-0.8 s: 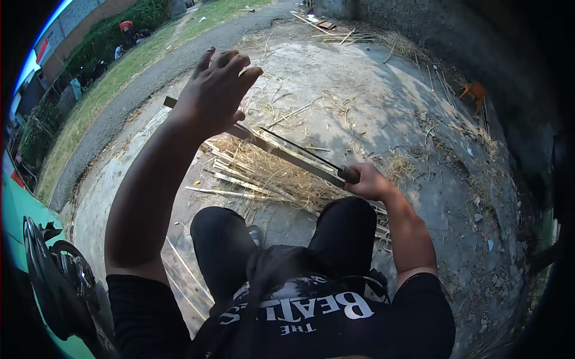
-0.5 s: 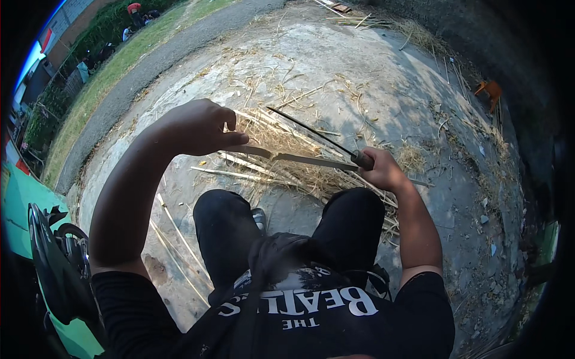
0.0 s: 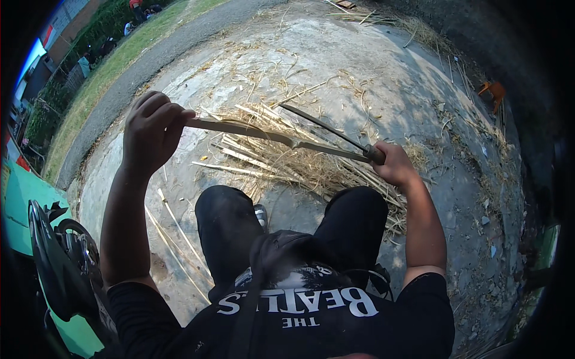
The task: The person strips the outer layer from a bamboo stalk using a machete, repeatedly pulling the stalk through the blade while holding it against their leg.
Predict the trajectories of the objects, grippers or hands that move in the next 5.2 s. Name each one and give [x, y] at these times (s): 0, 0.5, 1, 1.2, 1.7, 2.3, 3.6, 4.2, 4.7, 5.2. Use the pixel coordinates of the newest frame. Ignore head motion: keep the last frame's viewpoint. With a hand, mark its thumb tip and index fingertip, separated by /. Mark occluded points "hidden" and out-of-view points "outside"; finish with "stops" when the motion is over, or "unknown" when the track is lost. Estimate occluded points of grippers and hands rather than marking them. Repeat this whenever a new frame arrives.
machete with dark blade: [331, 130] [328, 113] [326, 124] [329, 108] [313, 97] [227, 153] [230, 157] [237, 162] [226, 159] [218, 182]
long bamboo strip: [292, 143] [286, 89] [288, 145] [289, 150] [290, 155] [253, 116] [261, 138] [246, 119] [249, 123] [258, 125]
left hand: [190, 114]/[182, 120] [190, 118]/[153, 94] [208, 142]/[192, 135] [213, 182]/[199, 166] [226, 223]/[210, 217] [248, 190]/[233, 189] [251, 203]/[240, 206] [239, 195]/[230, 195] [256, 198]/[241, 201] [266, 198]/[250, 199]
right hand: [374, 164]/[375, 158] [366, 146]/[368, 138] [374, 150]/[373, 143] [378, 138]/[377, 130] [371, 115]/[370, 106] [281, 163]/[283, 154] [282, 160]/[284, 159] [294, 158]/[297, 156] [281, 165]/[284, 165] [271, 171]/[276, 168]

